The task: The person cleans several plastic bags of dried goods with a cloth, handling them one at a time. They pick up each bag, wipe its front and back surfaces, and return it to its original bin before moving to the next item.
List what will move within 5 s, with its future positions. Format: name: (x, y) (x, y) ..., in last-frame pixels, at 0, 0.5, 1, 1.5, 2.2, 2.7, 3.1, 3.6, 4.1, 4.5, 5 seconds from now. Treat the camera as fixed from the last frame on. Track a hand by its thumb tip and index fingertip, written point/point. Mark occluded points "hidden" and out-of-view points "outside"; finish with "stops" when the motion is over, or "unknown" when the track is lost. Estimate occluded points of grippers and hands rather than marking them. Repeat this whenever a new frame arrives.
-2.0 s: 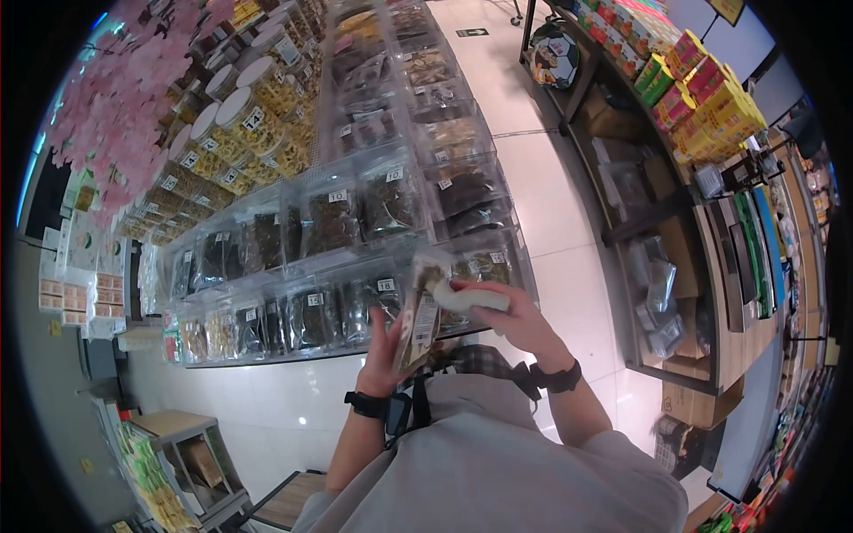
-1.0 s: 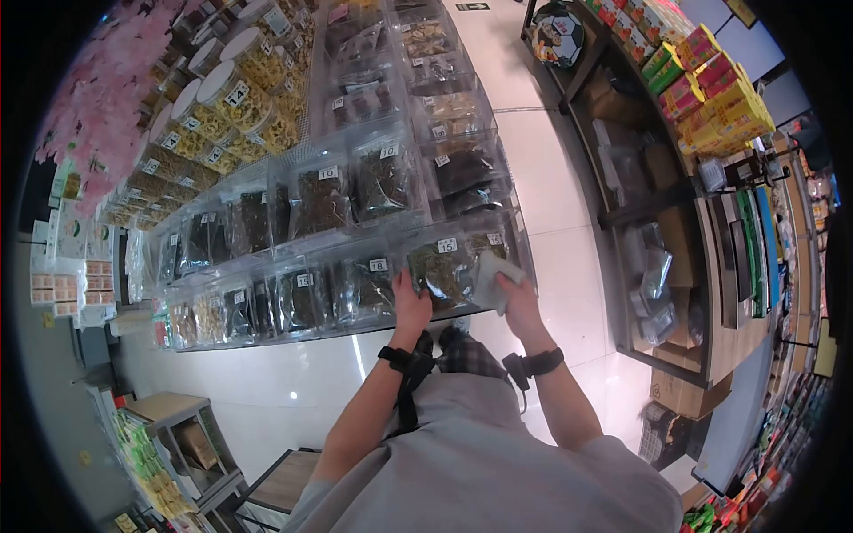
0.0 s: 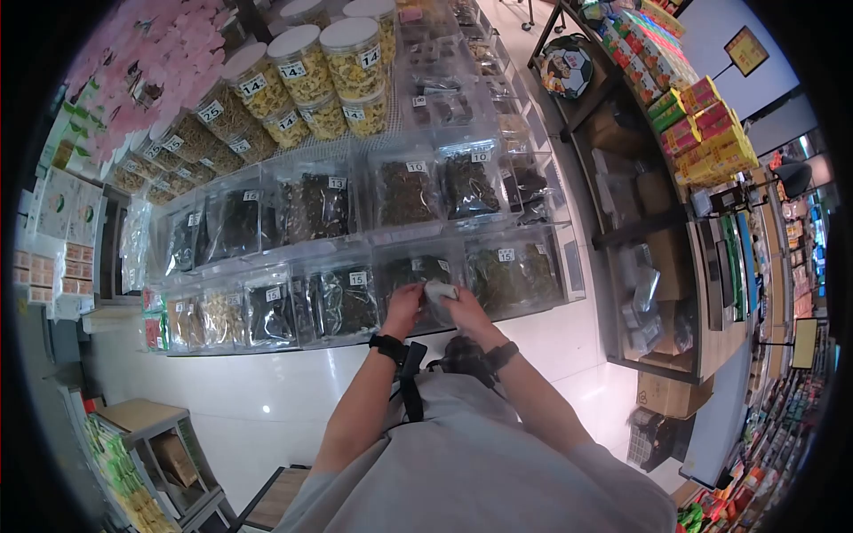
pale gray cleaning cloth: (440, 297) (459, 305) (464, 297) (446, 319) (418, 347) (441, 325) (435, 331) (416, 375) (434, 314) (438, 301) (417, 330)
bag of dark dried leaves, label 18: (417, 285) (423, 297) (415, 316) (413, 319) (405, 318) (395, 314) (398, 311) (411, 310) (414, 315) (418, 319) (427, 313)
left hand: (421, 285)/(427, 286) (399, 308)/(405, 309) (350, 299)/(403, 283) (367, 294)/(417, 282) (344, 303)/(413, 288) (339, 293)/(396, 278) (345, 292)/(397, 279) (349, 291)/(408, 282) (363, 304)/(416, 291) (436, 363)/(428, 307) (436, 367)/(436, 312)
right hand: (440, 297)/(437, 288) (464, 296)/(451, 287) (473, 293)/(463, 274) (469, 352)/(433, 319) (455, 362)/(418, 337) (458, 359)/(427, 339) (455, 370)/(422, 350) (450, 386)/(409, 377) (458, 344)/(426, 318) (455, 340)/(426, 317) (454, 346)/(412, 326)

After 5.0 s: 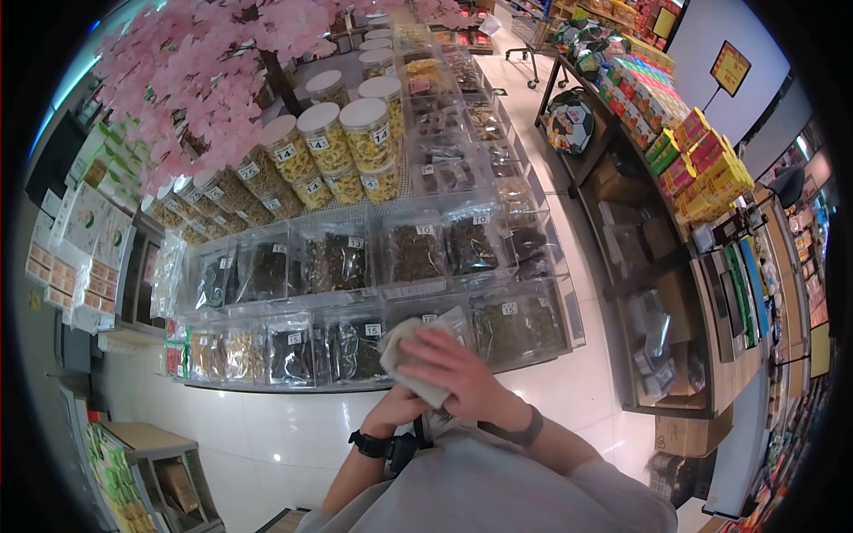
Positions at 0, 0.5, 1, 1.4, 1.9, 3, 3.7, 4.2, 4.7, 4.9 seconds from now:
pale gray cleaning cloth: (414, 361) (442, 342) (443, 349) (447, 355) (411, 394) (439, 342) (441, 329) (461, 353) (473, 360) (480, 359)
bag of dark dried leaves, label 18: (429, 354) (417, 356) (415, 361) (388, 315) (385, 334) (415, 346) (429, 367) (425, 356) (431, 343) (430, 340)
left hand: (435, 401)/(436, 353) (396, 366)/(409, 326) (401, 349)/(426, 336) (394, 349)/(390, 326) (332, 346)/(394, 326) (395, 350)/(428, 338) (435, 403)/(443, 379) (408, 359)/(420, 353) (424, 353)/(412, 335) (422, 346)/(398, 329)
right hand: (447, 377)/(410, 356) (467, 366)/(432, 341) (467, 367)/(436, 336) (463, 378)/(441, 351) (439, 412)/(404, 401) (459, 373)/(429, 355) (458, 361)/(426, 341) (461, 362)/(453, 340) (473, 362)/(468, 345) (483, 360)/(478, 344)

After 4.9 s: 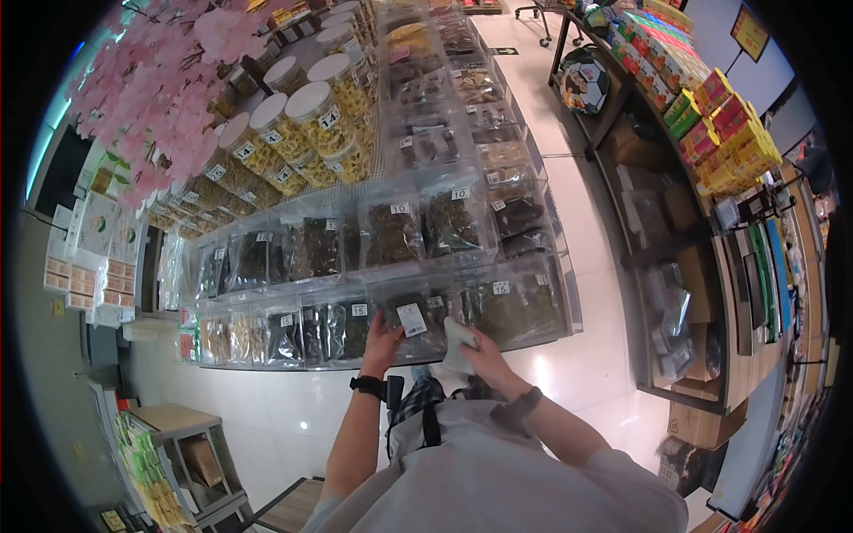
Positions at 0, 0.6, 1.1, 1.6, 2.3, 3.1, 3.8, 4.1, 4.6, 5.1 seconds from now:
pale gray cleaning cloth: (457, 346) (409, 358) (340, 350) (339, 351) (307, 372) (260, 386) (251, 398) (251, 398) (258, 365) (253, 362)
bag of dark green dried leaves, label 15: (346, 332) (346, 332) (345, 323) (335, 326) (290, 342) (257, 347) (267, 347) (261, 345) (270, 345) (287, 345)
left hand: (402, 329)/(381, 310) (363, 338)/(358, 325) (330, 340)/(329, 330) (321, 332)/(322, 335) (251, 335)/(279, 335) (226, 352)/(269, 340) (220, 347)/(272, 339) (217, 350)/(259, 339) (223, 346)/(268, 338) (242, 363)/(288, 351)
right hand: (459, 348)/(457, 329) (415, 351)/(412, 341) (345, 358)/(349, 342) (340, 349)/(347, 334) (312, 367)/(313, 351) (282, 402)/(251, 382) (268, 414)/(242, 399) (274, 410)/(241, 391) (277, 393)/(244, 370) (270, 380)/(248, 357)

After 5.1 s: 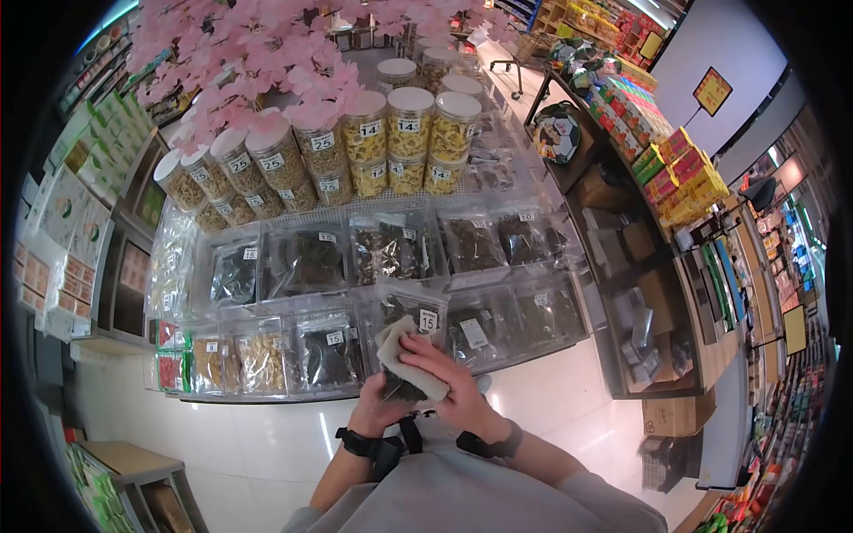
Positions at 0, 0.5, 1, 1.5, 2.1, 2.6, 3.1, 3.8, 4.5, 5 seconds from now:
pale gray cleaning cloth: (408, 358) (429, 327) (417, 335) (419, 334) (430, 343) (472, 343) (410, 397) (390, 411) (392, 400) (432, 338)
bag of dark green dried leaves, label 15: (409, 345) (412, 354) (414, 360) (413, 364) (389, 359) (412, 364) (390, 342) (398, 343) (409, 345) (412, 364)
left hand: (367, 369)/(415, 350) (405, 404)/(424, 363) (412, 411)/(428, 367) (405, 413)/(427, 366) (372, 374)/(405, 346) (386, 366)/(390, 344) (340, 346)/(390, 330) (354, 355)/(397, 347) (373, 369)/(401, 354) (389, 361)/(421, 346)
right hand: (431, 376)/(408, 351) (434, 356)/(417, 329) (440, 358)/(416, 328) (443, 355)/(419, 329) (440, 361)/(427, 334) (464, 360)/(461, 333) (430, 408)/(410, 391) (412, 428)/(382, 414) (422, 419)/(379, 415) (431, 372)/(411, 348)

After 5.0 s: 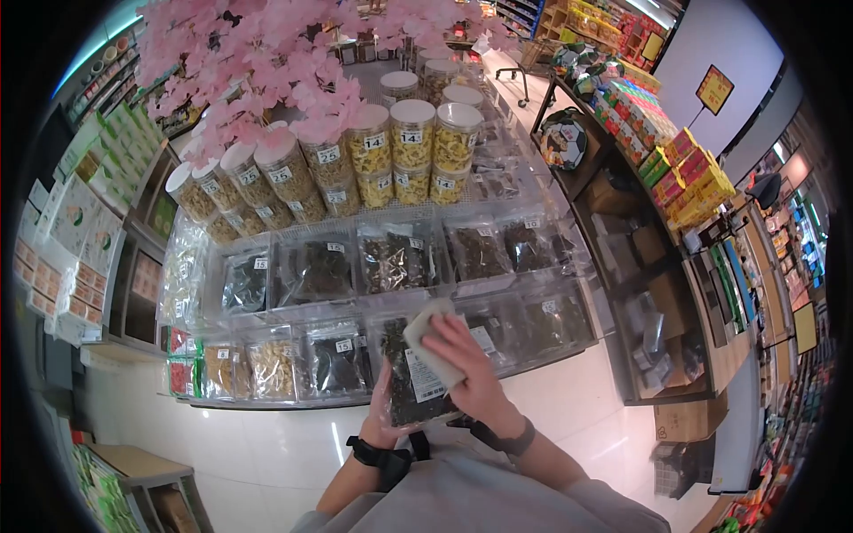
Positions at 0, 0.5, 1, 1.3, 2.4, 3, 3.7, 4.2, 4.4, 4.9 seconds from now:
pale gray cleaning cloth: (435, 342) (404, 381) (429, 345) (408, 370) (458, 368) (456, 346) (350, 388) (336, 376) (340, 375) (344, 384)
bag of dark green dried leaves, label 15: (417, 369) (415, 362) (421, 377) (420, 382) (412, 359) (418, 351) stops
bag of black dried goods, label 15: (337, 364) (337, 364) (337, 364) (337, 364) (337, 364) (337, 364) (337, 364) (323, 351) (325, 355) (322, 377)
left hand: (393, 366)/(425, 352) (389, 377)/(407, 360) (419, 399)/(426, 364) (413, 402)/(424, 371) (396, 378)/(394, 359) (399, 368)/(392, 352) (321, 377)/(318, 369) (301, 363)/(309, 363) (307, 364)/(307, 360) (288, 366)/(305, 370)
right hand: (434, 377)/(414, 353) (430, 407)/(389, 394) (445, 375)/(420, 347) (431, 390)/(395, 378) (462, 364)/(458, 353) (457, 348)/(454, 331) (352, 382)/(346, 376) (340, 370)/(344, 363) (344, 369)/(343, 363) (351, 378)/(345, 370)

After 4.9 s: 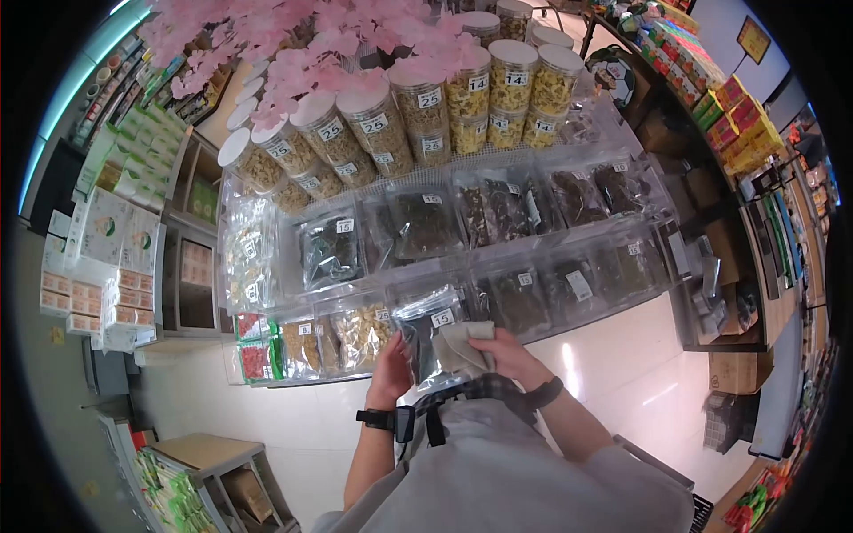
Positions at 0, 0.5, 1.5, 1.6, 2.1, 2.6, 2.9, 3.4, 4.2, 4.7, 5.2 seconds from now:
pale gray cleaning cloth: (462, 346) (496, 319) (491, 333) (480, 346) (468, 359) (490, 317) (493, 309) (472, 353) (526, 325) (477, 387) (502, 336)
bag of black dried goods, label 15: (435, 341) (445, 339) (459, 326) (460, 328) (467, 332) (464, 341) (471, 345) (463, 335) (460, 331) (455, 312) (458, 331)
left hand: (395, 335)/(411, 335) (390, 346)/(427, 327) (462, 363)/(426, 318) (484, 373)/(407, 317) (403, 352)/(455, 320) (484, 375)/(481, 349) (487, 379)/(484, 346) (457, 375)/(468, 334) (432, 344)/(447, 322) (401, 340)/(447, 319) (410, 342)/(460, 322)
right hand: (471, 339)/(461, 331) (518, 340)/(500, 305) (501, 371)/(477, 344) (496, 371)/(473, 344) (493, 375)/(462, 356) (503, 354)/(478, 319) (503, 343)/(485, 308) (502, 365)/(468, 348) (528, 333)/(517, 309) (503, 402)/(474, 393) (510, 371)/(490, 347)

